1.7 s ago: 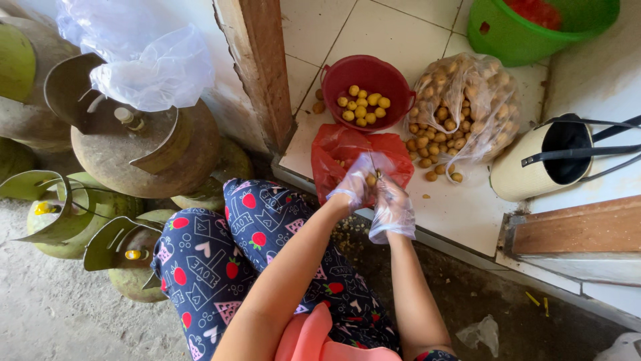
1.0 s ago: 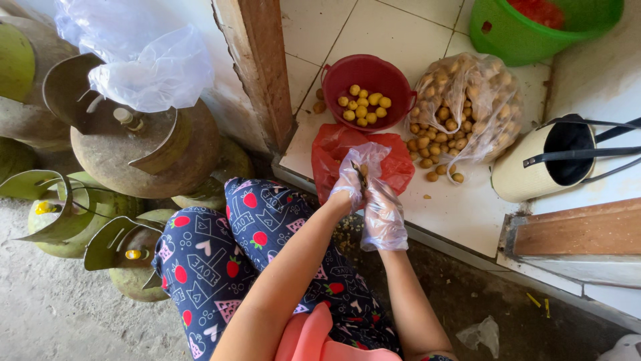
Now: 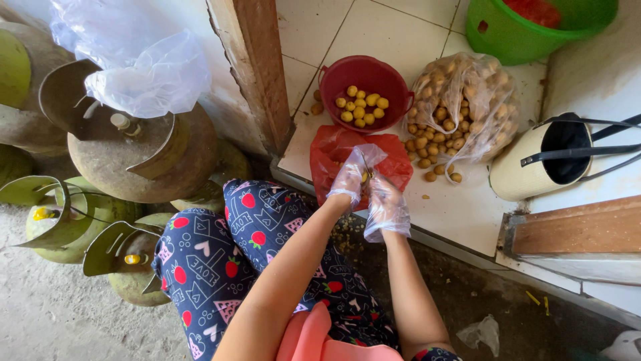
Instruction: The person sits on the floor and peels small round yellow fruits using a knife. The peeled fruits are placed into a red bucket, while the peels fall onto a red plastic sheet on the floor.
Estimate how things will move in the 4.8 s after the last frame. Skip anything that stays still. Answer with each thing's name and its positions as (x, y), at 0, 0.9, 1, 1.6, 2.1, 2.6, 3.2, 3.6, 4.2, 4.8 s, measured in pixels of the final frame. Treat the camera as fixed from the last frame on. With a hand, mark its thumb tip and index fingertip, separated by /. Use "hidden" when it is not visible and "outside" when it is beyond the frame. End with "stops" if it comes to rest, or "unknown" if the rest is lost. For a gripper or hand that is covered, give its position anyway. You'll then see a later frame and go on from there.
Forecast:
small paring knife: (368, 169) (355, 173) (353, 172) (357, 167) (356, 171) (364, 167) (354, 175) (355, 173) (366, 176) (362, 169)
left hand: (358, 156)/(375, 161) (352, 157)/(360, 165) (349, 156)/(359, 168) (352, 154)/(366, 165) (350, 151)/(361, 158) (357, 168)/(362, 163) (350, 167)/(355, 166) (349, 162)/(355, 162) (350, 162)/(350, 152) (354, 161)/(362, 154)
right hand: (374, 187)/(375, 174) (366, 187)/(362, 172) stops

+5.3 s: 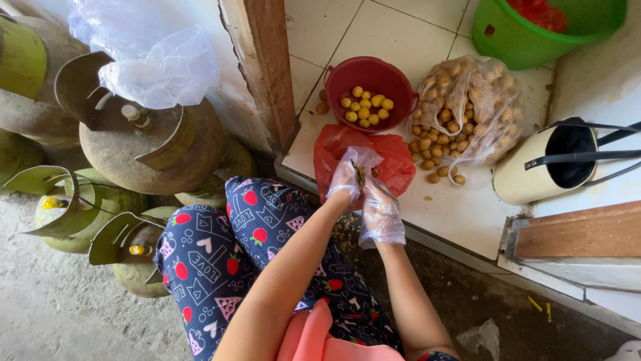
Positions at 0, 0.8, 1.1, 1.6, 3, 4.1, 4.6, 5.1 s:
small paring knife: (358, 173) (371, 170) (361, 170) (370, 173) (361, 178) (364, 176) (373, 171) (359, 175)
small round yellow fruit: (361, 173) (368, 178) (363, 172) (366, 178) (369, 179) (370, 176) (376, 176) (366, 173)
left hand: (356, 164)/(361, 163) (361, 167)/(363, 160) (354, 154)/(362, 149) (360, 162)/(362, 154) (358, 164)/(369, 171) (351, 155)/(375, 156) (365, 158)/(375, 161) (345, 153)/(366, 154)

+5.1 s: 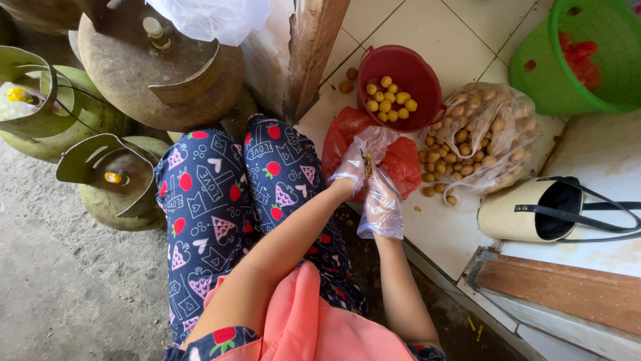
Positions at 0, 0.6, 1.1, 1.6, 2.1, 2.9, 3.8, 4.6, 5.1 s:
small paring knife: (367, 163) (371, 167) (378, 166) (373, 165) (380, 172) (369, 163) (375, 165) (384, 169) (376, 162)
left hand: (356, 138)/(373, 146) (363, 147)/(366, 147) (369, 141)/(381, 136) (364, 137)/(375, 135) (355, 145)/(362, 132) (371, 155)/(376, 159) (369, 144)/(377, 157) (375, 172)/(382, 159) (375, 161)/(379, 167)
right hand: (373, 183)/(373, 168) (376, 185)/(377, 172) (378, 177)/(378, 170) (374, 179)/(377, 169) (378, 182)/(380, 174) (377, 181)/(378, 167) (379, 183)/(383, 172) (382, 181)/(387, 173) (381, 183)/(384, 168)

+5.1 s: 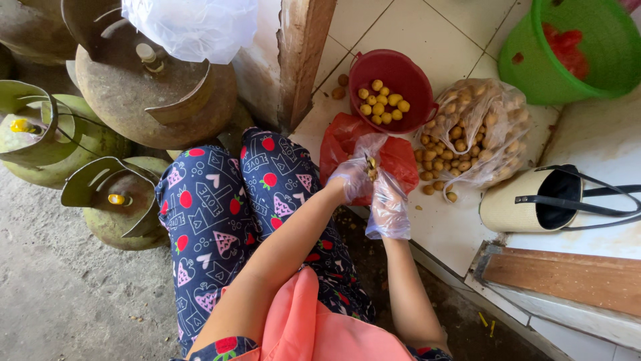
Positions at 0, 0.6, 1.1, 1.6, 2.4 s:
left hand: (371, 163)/(375, 167) (375, 170)/(373, 174) (375, 175)/(381, 172) (365, 181)/(374, 171) (379, 161)/(388, 156)

